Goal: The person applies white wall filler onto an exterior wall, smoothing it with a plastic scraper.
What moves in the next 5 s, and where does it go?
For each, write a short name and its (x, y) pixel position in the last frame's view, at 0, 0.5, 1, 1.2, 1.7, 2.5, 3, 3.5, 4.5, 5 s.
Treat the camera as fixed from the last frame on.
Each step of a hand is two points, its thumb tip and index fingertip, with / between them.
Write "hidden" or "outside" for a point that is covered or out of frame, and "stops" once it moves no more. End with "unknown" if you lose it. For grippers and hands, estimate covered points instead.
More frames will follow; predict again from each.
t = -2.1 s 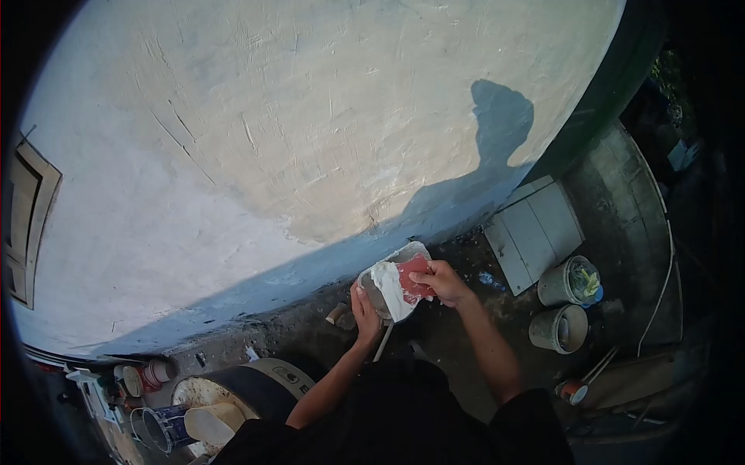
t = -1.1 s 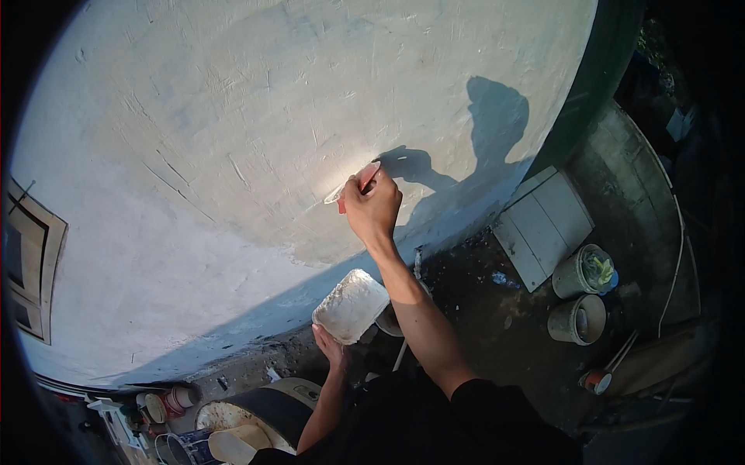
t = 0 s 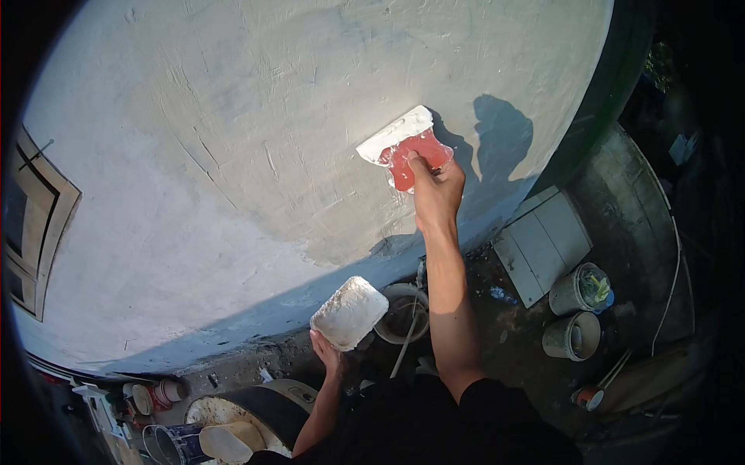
red plastic scraper: (410, 151) (433, 175) (396, 221) (406, 225) (400, 185) (382, 179) (416, 240) (429, 213) (435, 227) (443, 209)
white rectangular filler tray: (349, 313) (344, 319) (339, 325) (339, 323) (341, 326) (348, 326) (347, 333) (359, 326) (362, 336) (370, 321)
right hand: (412, 155)/(414, 148) (432, 194)/(436, 186) (399, 235)/(395, 225) (417, 237)/(415, 228) (403, 192)/(408, 185) (386, 191)/(390, 182) (419, 245)/(421, 241) (429, 214)/(431, 210) (431, 225)/(431, 226) (442, 208)/(442, 207)

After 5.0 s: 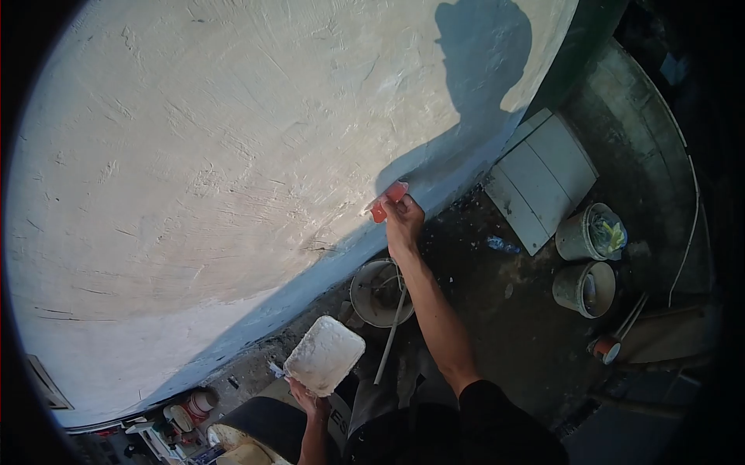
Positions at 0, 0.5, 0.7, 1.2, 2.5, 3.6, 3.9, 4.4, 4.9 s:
red plastic scraper: (388, 199) (423, 215) (413, 202) (416, 194) (410, 224) (402, 241) (376, 228) (388, 240) (360, 215)
white rectangular filler tray: (325, 356) (340, 354) (340, 349) (331, 352) (332, 358) (329, 369) (330, 368) (326, 367) (323, 371)
left hand: (317, 381)/(293, 366) (336, 378)/(308, 369) (329, 374)/(313, 362) (310, 379)/(309, 363) (315, 390)/(307, 370) (322, 392)/(303, 381) (314, 403)/(303, 376) (304, 393)/(302, 376) (292, 395)/(303, 376)
right hand: (386, 198)/(386, 195) (422, 218)/(425, 216) (410, 200)/(411, 197) (414, 195)/(415, 190) (414, 234)/(416, 226) (401, 246)/(404, 241) (375, 231)/(377, 226) (390, 248)/(393, 242) (360, 217)/(360, 210)

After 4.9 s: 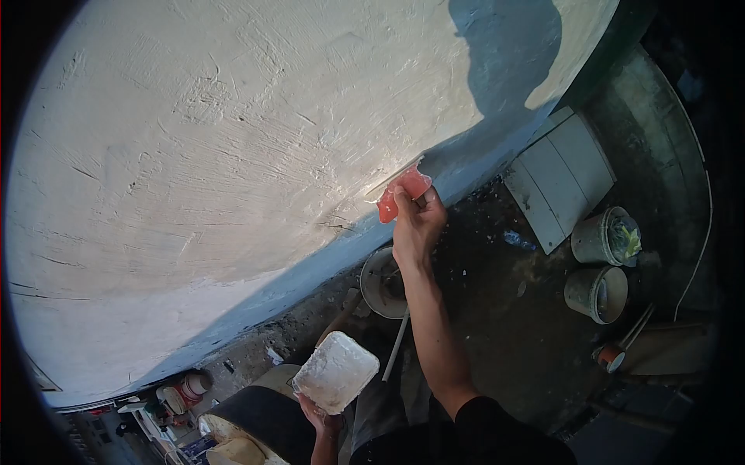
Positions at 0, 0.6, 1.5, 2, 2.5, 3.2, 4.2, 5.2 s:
red plastic scraper: (400, 188) (393, 225) (385, 234) (337, 232) (355, 228) (433, 345) (354, 390) (360, 400)
white rectangular filler tray: (336, 372) (332, 373) (328, 369) (326, 368) (325, 369) (353, 352) (382, 368) (391, 371)
left hand: (300, 400)/(312, 376) (306, 404)/(300, 378) (308, 405)/(298, 371) (298, 400)/(299, 369) (304, 406)/(298, 371) (302, 369)/(320, 355) (330, 372)/(352, 360) (332, 368)/(355, 356)
right hand: (401, 190)/(401, 181) (391, 226)/(394, 222) (386, 241)/(390, 235) (344, 251)/(349, 244) (353, 233)/(358, 226) (451, 356)/(452, 342) (371, 388)/(353, 378) (373, 392)/(356, 388)

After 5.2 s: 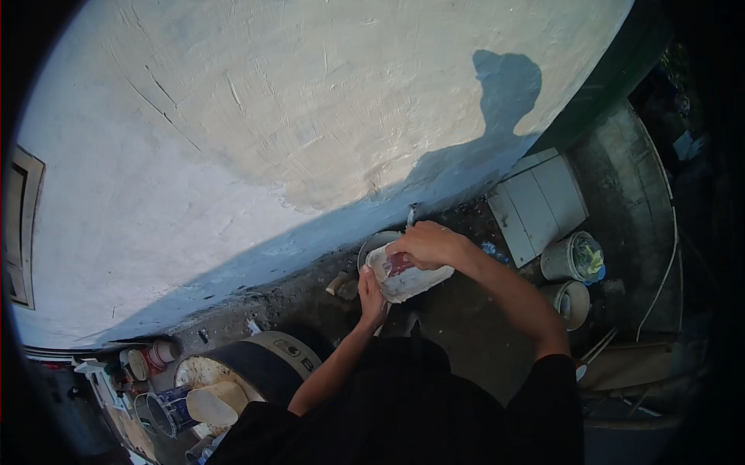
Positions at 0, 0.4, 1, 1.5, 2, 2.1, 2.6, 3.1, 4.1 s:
red plastic scraper: (398, 266) (401, 274) (405, 272) (407, 229) (433, 182) (432, 183) (375, 184) (389, 179) (393, 174)
white rectangular filler tray: (407, 273) (412, 273) (412, 271) (397, 266) (363, 275) (357, 285) (341, 295) (342, 294) (344, 288)
left hand: (365, 266)/(381, 262) (367, 268)/(382, 262) (368, 269)/(384, 263) (353, 269)/(370, 262) (326, 280)/(340, 274) (322, 290)/(333, 286) (304, 299)/(318, 292) (306, 299)/(320, 292) (313, 290)/(317, 286)
right hand: (409, 257)/(397, 256) (409, 265)/(389, 266) (409, 264)/(386, 260) (412, 226)/(404, 220) (438, 194)/(441, 189) (428, 194)/(434, 188) (368, 202)/(370, 191) (398, 184)/(404, 180) (393, 192)/(392, 181)

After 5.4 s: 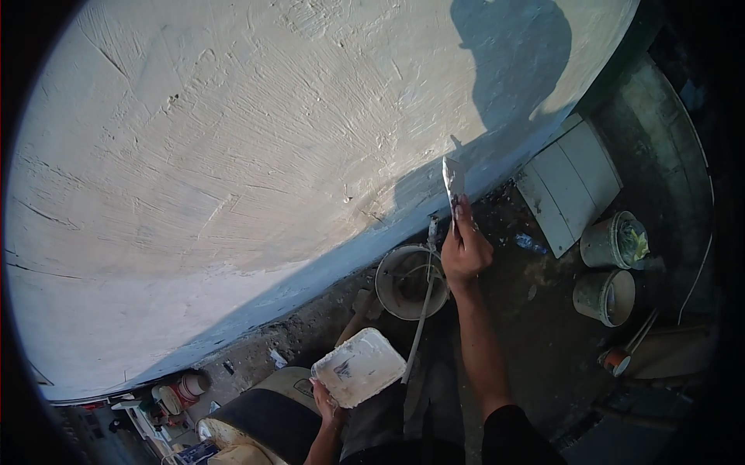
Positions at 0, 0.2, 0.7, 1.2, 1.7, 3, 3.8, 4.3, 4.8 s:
red plastic scraper: (454, 194) (397, 203) (422, 233) (401, 228) (413, 202) (446, 219) (487, 333) (473, 353) (468, 340)
white rectangular filler tray: (359, 367) (359, 367) (356, 370) (353, 371) (356, 367) (369, 360) (396, 335) (427, 348) (429, 349)
left hand: (312, 383)/(328, 366) (311, 382)/(329, 366) (310, 384)/(328, 371) (310, 386)/(323, 368) (319, 387)/(323, 363) (329, 383)/(334, 358) (330, 356)/(352, 340) (371, 359)/(392, 343) (385, 360)/(398, 339)
right hand: (458, 217)/(458, 204) (404, 218)/(398, 206) (422, 255)/(429, 246) (402, 235)/(410, 229) (416, 217)/(426, 207) (450, 228)/(456, 221) (502, 335)/(502, 302) (478, 347)/(455, 336) (469, 332)/(446, 318)

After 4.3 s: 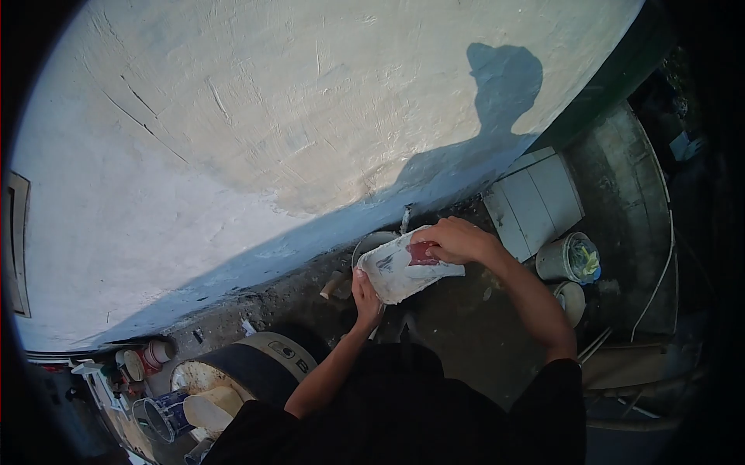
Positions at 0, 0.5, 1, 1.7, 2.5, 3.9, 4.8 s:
red plastic scraper: (427, 256) (425, 258) (427, 260) (414, 264) (417, 260) (364, 185) (379, 191)
white rectangular filler tray: (398, 267) (400, 266) (400, 262) (394, 257) (391, 256) (314, 289) (315, 287)
left hand: (360, 270)/(374, 263) (370, 269)/(379, 260) (370, 271)/(379, 261) (367, 269)/(375, 258) (363, 268)/(371, 259) (303, 306)/(289, 296) (292, 296)/(293, 291)
right hand: (430, 252)/(417, 244) (426, 252)/(412, 242) (429, 257)/(419, 248) (418, 260)/(410, 250) (421, 253)/(414, 245) (354, 188)/(359, 190) (375, 194)/(379, 192)

